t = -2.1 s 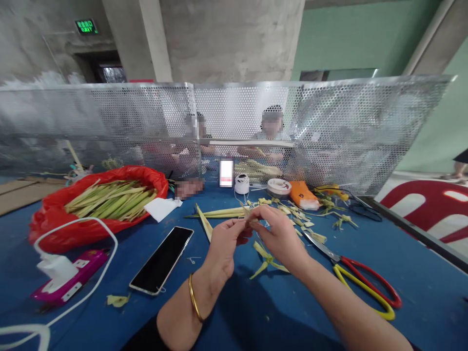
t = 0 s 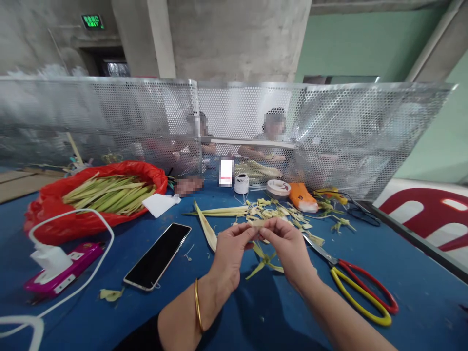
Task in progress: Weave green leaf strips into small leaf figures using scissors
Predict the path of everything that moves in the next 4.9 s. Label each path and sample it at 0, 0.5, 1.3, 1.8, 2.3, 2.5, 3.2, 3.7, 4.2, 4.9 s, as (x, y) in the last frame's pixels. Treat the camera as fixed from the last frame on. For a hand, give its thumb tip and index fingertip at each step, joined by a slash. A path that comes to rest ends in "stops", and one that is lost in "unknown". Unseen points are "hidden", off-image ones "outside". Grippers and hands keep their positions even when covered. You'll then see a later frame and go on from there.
small folded pale green leaf piece: (257, 224) (256, 226) (260, 230) (250, 218) (248, 216) (250, 216) (256, 223) (250, 225) (268, 239) (264, 249)
scissors with red and yellow handles: (347, 275) (347, 275) (347, 275) (339, 268) (330, 260) (300, 267) (291, 266) (310, 257) (350, 287) (352, 273)
left hand: (259, 227)/(256, 226) (260, 225)/(258, 225) (261, 228)/(261, 229) (247, 220)/(246, 219) (245, 218)/(244, 217) (246, 219)/(245, 217) (253, 225)/(253, 222) (251, 224)/(251, 221) (272, 237)/(264, 239) (268, 247)/(266, 250)
right hand: (260, 227)/(262, 231) (262, 228)/(264, 238) (264, 222)/(263, 225) (357, 281)/(341, 263) (322, 273)/(314, 243) (294, 286)/(285, 243) (279, 272)/(277, 246) (302, 253)/(302, 238) (333, 281)/(330, 276) (265, 247)/(267, 255)

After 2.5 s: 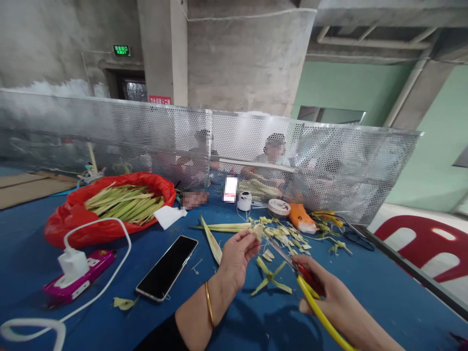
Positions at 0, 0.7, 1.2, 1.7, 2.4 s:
small folded pale green leaf piece: (257, 232) (263, 239) (258, 240) (276, 253) (272, 263)
scissors with red and yellow handles: (303, 281) (296, 279) (312, 274) (349, 304) (349, 287)
left hand: (254, 234)/(253, 233) (261, 240)/(260, 238) (259, 239)/(258, 237) (280, 251)/(272, 253) (275, 262)/(273, 264)
right hand: (298, 300)/(289, 260) (285, 286)/(281, 263) (304, 271)/(303, 257) (334, 299)/(330, 295) (273, 261)/(274, 269)

